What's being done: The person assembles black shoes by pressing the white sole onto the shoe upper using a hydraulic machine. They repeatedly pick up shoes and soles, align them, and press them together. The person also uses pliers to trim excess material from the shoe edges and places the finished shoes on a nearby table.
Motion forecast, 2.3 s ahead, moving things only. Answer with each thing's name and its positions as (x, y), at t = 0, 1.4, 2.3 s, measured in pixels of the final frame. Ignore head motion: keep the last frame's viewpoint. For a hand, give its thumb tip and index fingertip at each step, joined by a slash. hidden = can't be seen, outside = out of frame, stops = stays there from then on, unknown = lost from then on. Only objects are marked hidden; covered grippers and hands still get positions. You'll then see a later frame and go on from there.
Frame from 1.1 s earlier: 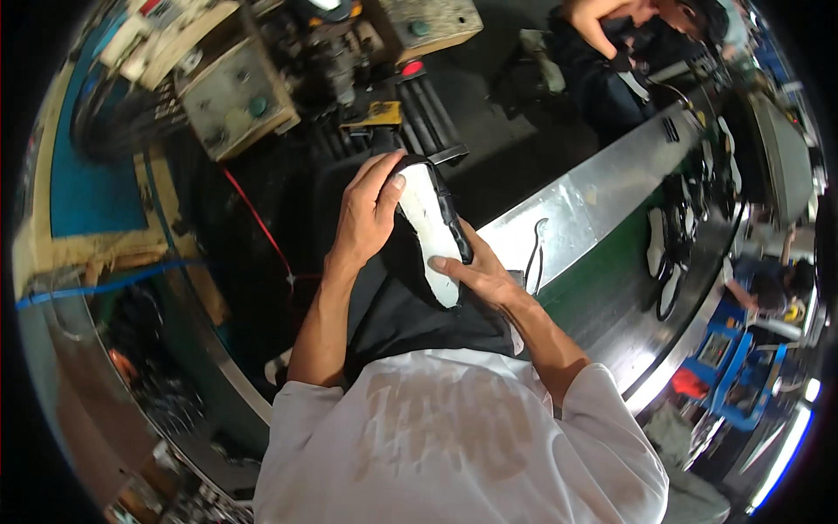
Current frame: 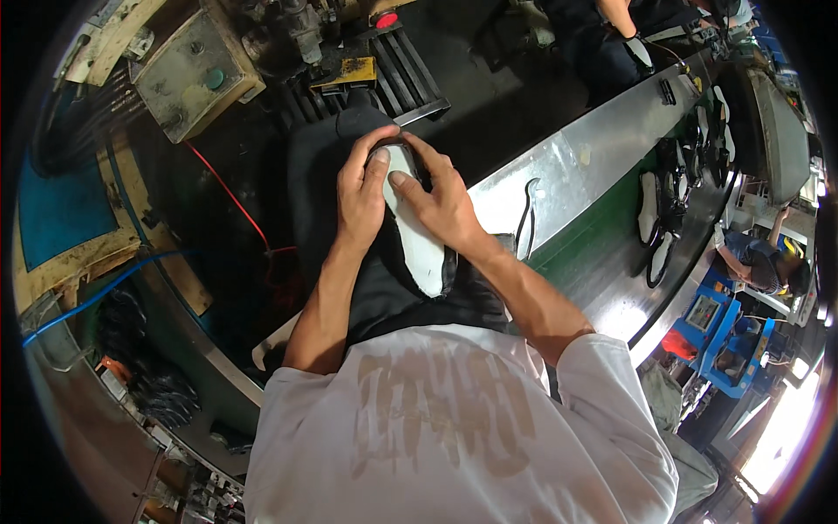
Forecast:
black shoe with white sole: (415, 220) (397, 182) (177, 173)
left hand: (384, 154)/(392, 128) (351, 142)/(352, 128) (131, 202)/(188, 143)
right hand: (400, 177)/(408, 139) (427, 260)/(401, 226) outside

